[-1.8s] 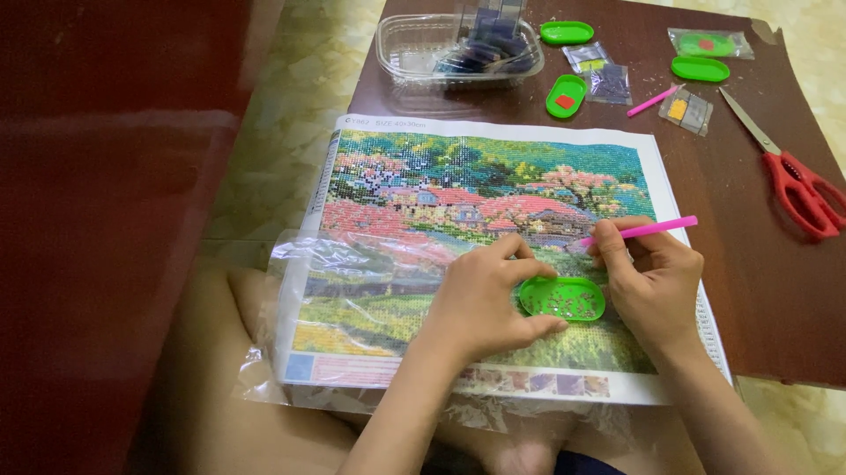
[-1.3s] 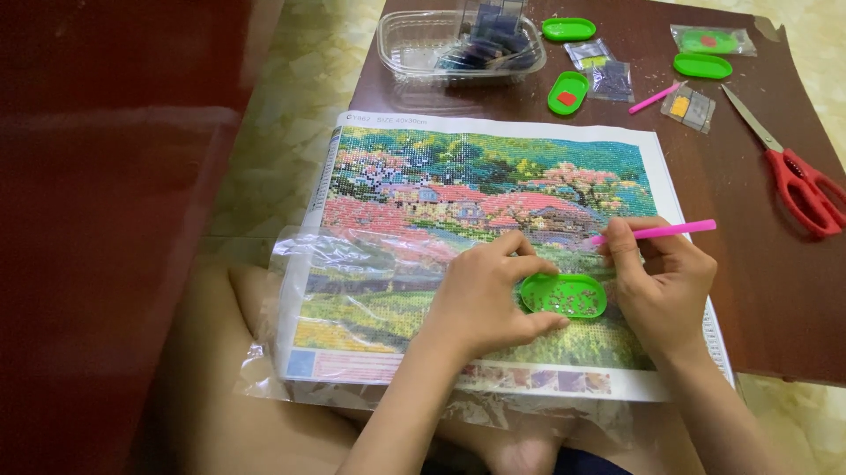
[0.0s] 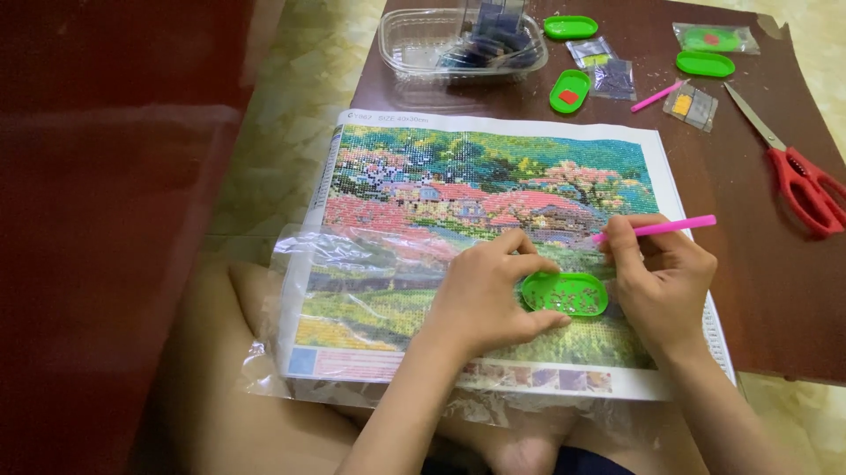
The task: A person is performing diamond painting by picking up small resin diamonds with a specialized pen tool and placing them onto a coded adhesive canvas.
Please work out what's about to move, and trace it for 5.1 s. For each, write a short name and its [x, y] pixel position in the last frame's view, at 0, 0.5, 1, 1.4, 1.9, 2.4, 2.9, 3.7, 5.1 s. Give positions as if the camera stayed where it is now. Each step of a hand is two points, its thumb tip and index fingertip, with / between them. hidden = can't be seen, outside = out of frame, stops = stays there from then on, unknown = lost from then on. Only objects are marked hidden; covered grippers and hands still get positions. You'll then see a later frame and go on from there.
pink diamond painting pen: [654, 228] [647, 229] [649, 231] [643, 230] [654, 261] [639, 266] [650, 225] stops
right hand: [615, 219]/[608, 229] [609, 221]/[603, 229] [612, 222]/[605, 232] [605, 222]/[601, 230] [616, 251]/[604, 269] [602, 259]/[595, 276] [615, 216]/[607, 226] stops

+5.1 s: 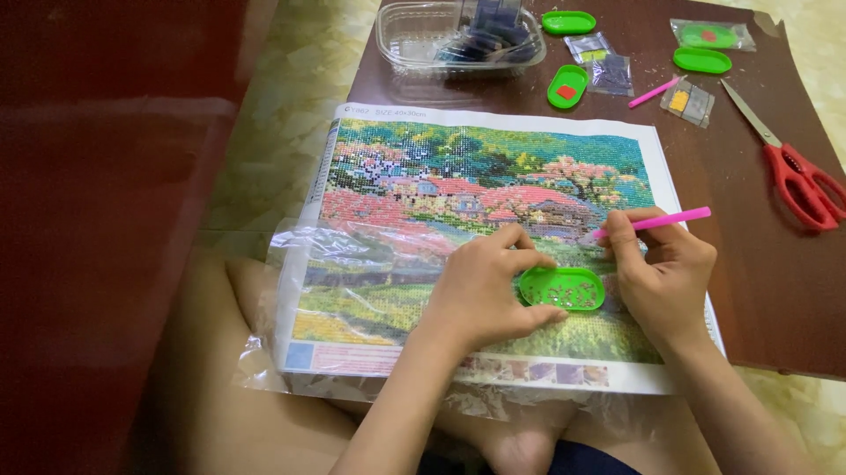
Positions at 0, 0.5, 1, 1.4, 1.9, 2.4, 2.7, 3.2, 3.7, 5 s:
pink diamond painting pen: [650, 223] [645, 223] [665, 240] [629, 275] [646, 263] [648, 217] [644, 218] [663, 232] [632, 271] [648, 223]
right hand: [615, 214]/[607, 225] [610, 217]/[605, 225] [625, 227]/[612, 243] [591, 268]/[581, 287] [606, 254]/[592, 276] [612, 208]/[607, 221] [609, 210]/[604, 220] [626, 221]/[612, 241] [595, 263]/[587, 279] [612, 213]/[608, 225]

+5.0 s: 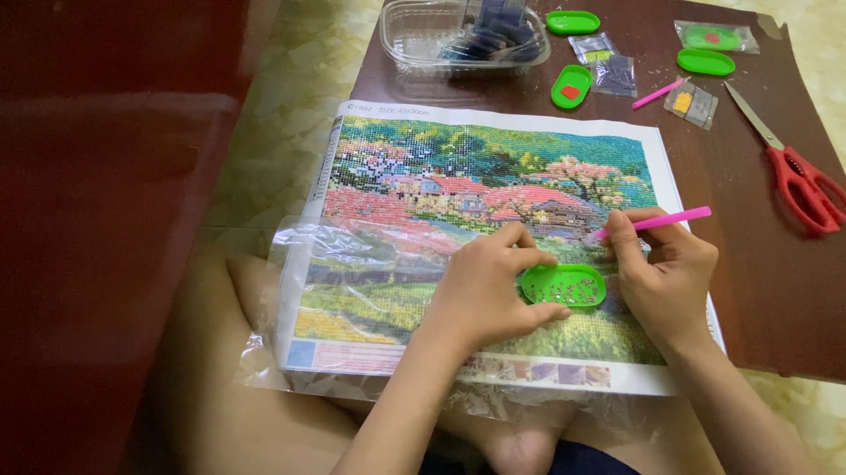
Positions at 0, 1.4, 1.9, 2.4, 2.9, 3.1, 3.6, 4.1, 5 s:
pink diamond painting pen: [652, 223] [685, 223] [659, 218] [654, 218] [654, 219] [654, 219] [622, 266] [643, 257] [660, 221]
right hand: [615, 214]/[611, 225] [645, 209]/[629, 230] [622, 209]/[613, 226] [618, 211]/[612, 223] [616, 210]/[611, 222] [616, 210]/[611, 223] [585, 261]/[581, 283] [605, 251]/[593, 272] [624, 214]/[612, 236]

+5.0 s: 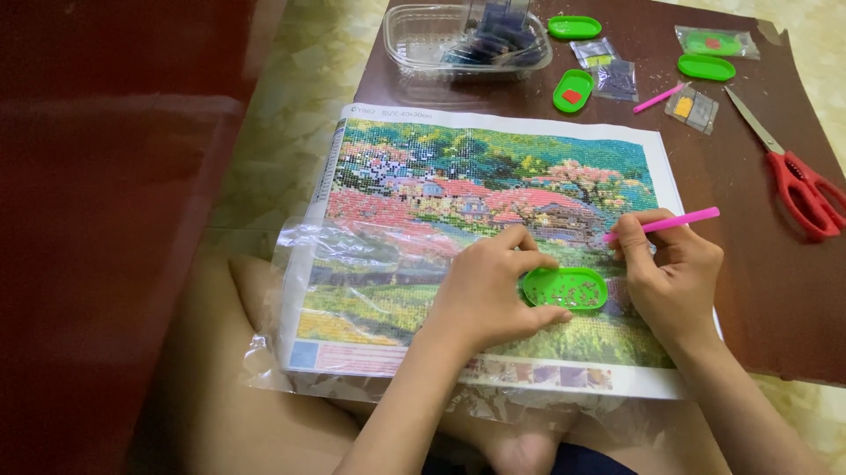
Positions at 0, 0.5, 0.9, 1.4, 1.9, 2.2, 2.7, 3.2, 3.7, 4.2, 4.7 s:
pink diamond painting pen: [661, 224] [678, 229] [618, 277] [640, 262] [673, 222] [668, 221] [669, 221] [666, 222] [649, 268] [641, 270] [666, 226]
right hand: [625, 217]/[613, 239] [640, 217]/[628, 230] [581, 273]/[574, 286] [600, 257]/[587, 276] [638, 210]/[624, 229] [633, 211]/[620, 231] [635, 212]/[622, 230] [630, 213]/[617, 234] [613, 262]/[601, 288] [606, 266]/[598, 288] [631, 216]/[618, 235]

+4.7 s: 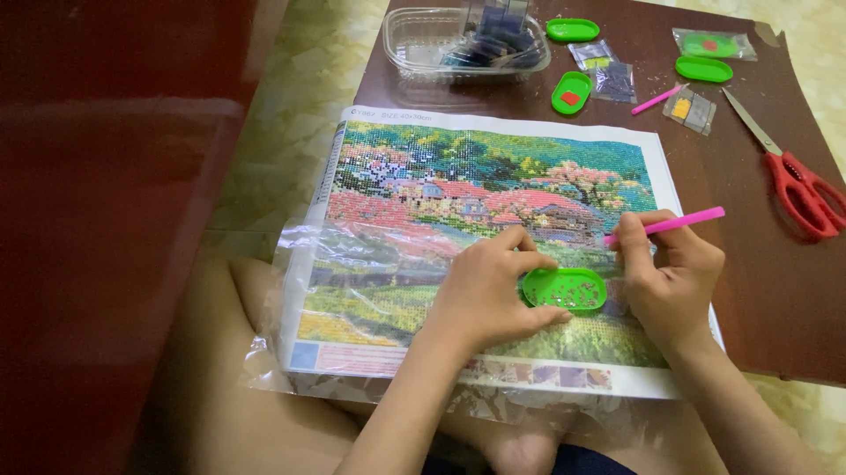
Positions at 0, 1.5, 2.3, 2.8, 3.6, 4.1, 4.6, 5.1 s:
pink diamond painting pen: [664, 226] [665, 272] [682, 228] [663, 226] [727, 206] [691, 207] stops
left hand: [571, 319]/[553, 267] [571, 319]/[555, 268] [571, 320]/[555, 268] [571, 319]/[553, 268] [572, 321]/[555, 268] [566, 320]/[552, 269] [562, 332]/[550, 276] [572, 337]/[556, 282]
right hand: [628, 217]/[616, 235] [625, 264]/[614, 285] [644, 218]/[630, 239] [627, 218]/[618, 234] [700, 182]/[682, 187] [668, 201]/[658, 196] [655, 206]/[654, 199] [674, 197]/[657, 197]

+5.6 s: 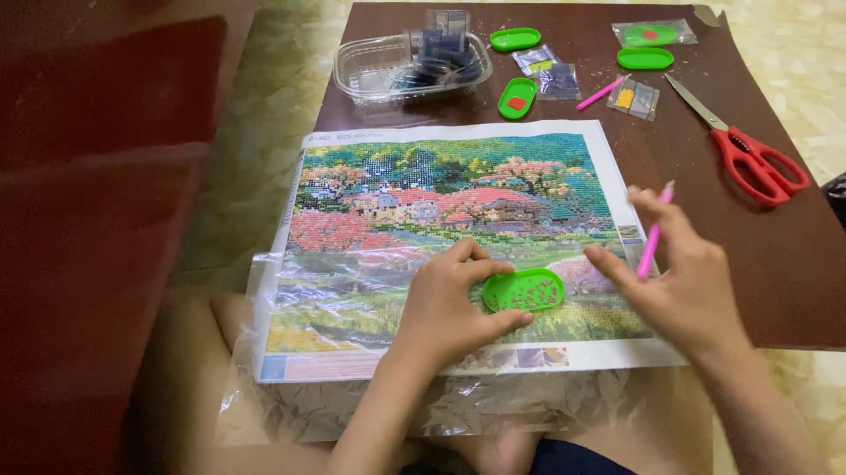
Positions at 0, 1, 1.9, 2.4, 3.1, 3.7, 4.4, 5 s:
pink diamond painting pen: [654, 234] [585, 294] [586, 235] [594, 240] [597, 201] [584, 204] [594, 240] [586, 244]
green tray with resin diamonds: [522, 290] [508, 269] stops
left hand: [534, 318]/[514, 270] [515, 293]/[498, 249] [521, 295]/[500, 250] stops
right hand: [590, 258]/[626, 198] [561, 276]/[549, 260] [558, 228]/[554, 248] [566, 233]/[562, 258] [565, 191]/[559, 211] [553, 197]/[551, 215] [561, 233]/[559, 258] [554, 238]/[553, 260]

